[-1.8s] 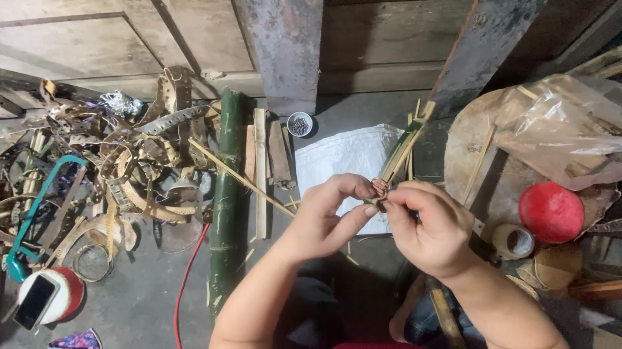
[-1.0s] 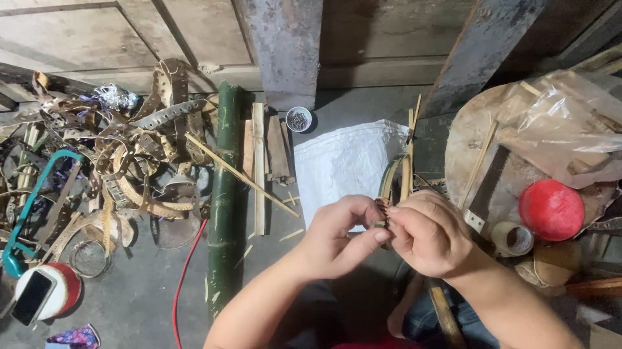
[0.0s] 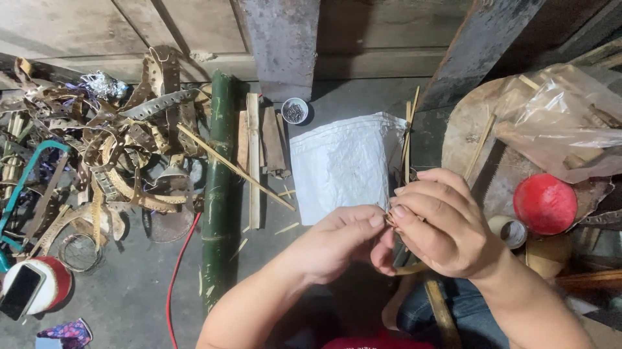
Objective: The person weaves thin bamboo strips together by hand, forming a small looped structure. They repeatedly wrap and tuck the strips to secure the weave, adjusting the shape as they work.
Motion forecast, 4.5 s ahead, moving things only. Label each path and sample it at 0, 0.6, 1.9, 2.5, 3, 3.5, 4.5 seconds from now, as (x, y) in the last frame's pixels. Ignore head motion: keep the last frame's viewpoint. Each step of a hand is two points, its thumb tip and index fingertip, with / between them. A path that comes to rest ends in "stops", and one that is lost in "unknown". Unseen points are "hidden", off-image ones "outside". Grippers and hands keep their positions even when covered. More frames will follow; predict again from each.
bamboo strip loop with copper-colored binding: (398, 242) (419, 212) (406, 182) (400, 166) (421, 186) (423, 200) (392, 182)
left hand: (382, 218)/(394, 243) (392, 232)/(396, 250) (373, 225)/(382, 227) (353, 195)/(359, 214) (360, 199)/(368, 208) (365, 210)/(378, 205) (381, 233)/(381, 213)
right hand: (394, 220)/(387, 211) (421, 227)/(422, 233) (390, 229)/(396, 221) (385, 225)/(382, 225) (392, 226)/(392, 218) (396, 231)/(396, 226) (413, 215)/(409, 211)

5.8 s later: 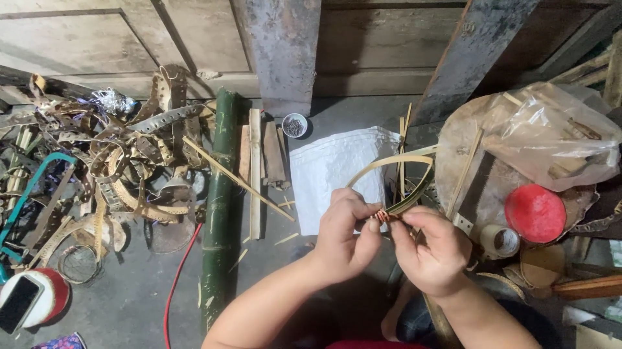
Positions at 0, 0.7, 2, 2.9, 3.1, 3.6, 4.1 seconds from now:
bamboo strip loop with copper-colored binding: (394, 187) (382, 183) (391, 188) (384, 183) (382, 181) (376, 180) (380, 186)
left hand: (374, 222)/(373, 213) (382, 230)/(378, 222) (372, 209)/(374, 204) (382, 214)/(385, 200) (384, 216)/(388, 200) (387, 223)/(388, 204) (396, 219)/(391, 208)
right hand: (395, 221)/(410, 215) (408, 221)/(406, 220) (397, 215)/(404, 210) (407, 205)/(401, 204) (403, 206)/(396, 205) (396, 217)/(394, 208) (402, 208)/(398, 210)

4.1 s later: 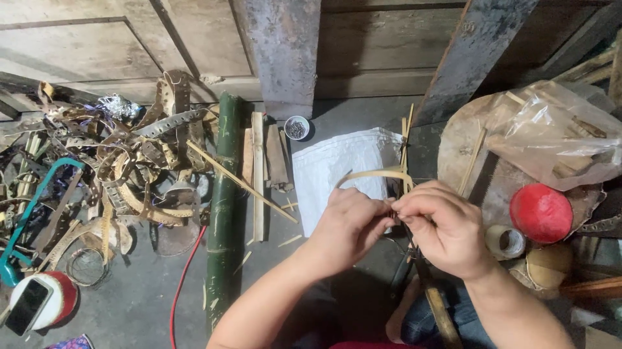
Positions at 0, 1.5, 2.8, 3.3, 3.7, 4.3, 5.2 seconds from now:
bamboo strip loop with copper-colored binding: (379, 188) (383, 212) (380, 214) (377, 183) (371, 177) (376, 178) (372, 174)
left hand: (396, 220)/(390, 209) (397, 231)/(395, 217) (379, 233)/(378, 199) (382, 220)/(380, 221) (385, 229)/(381, 213) (378, 223)/(377, 219) (384, 226)/(374, 221)
right hand: (401, 209)/(397, 211) (398, 223)/(395, 221) (409, 215)/(404, 212) (409, 205)/(410, 198) (410, 203)/(400, 203) (403, 209)/(398, 211) (401, 215)/(394, 213)

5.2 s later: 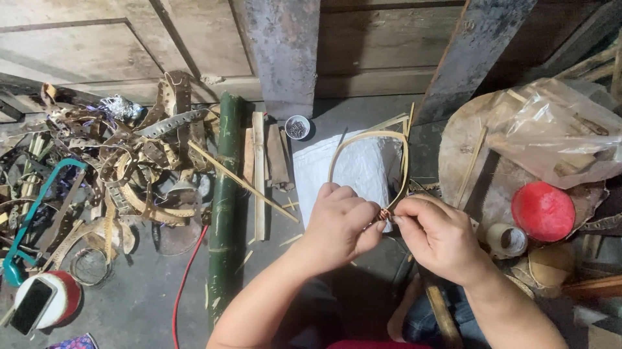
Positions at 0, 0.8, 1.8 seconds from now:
left hand: (383, 224)/(373, 220) (383, 219)/(375, 217) (389, 232)/(370, 234)
right hand: (401, 214)/(393, 211) (400, 209)/(399, 207) (388, 216)/(386, 217)

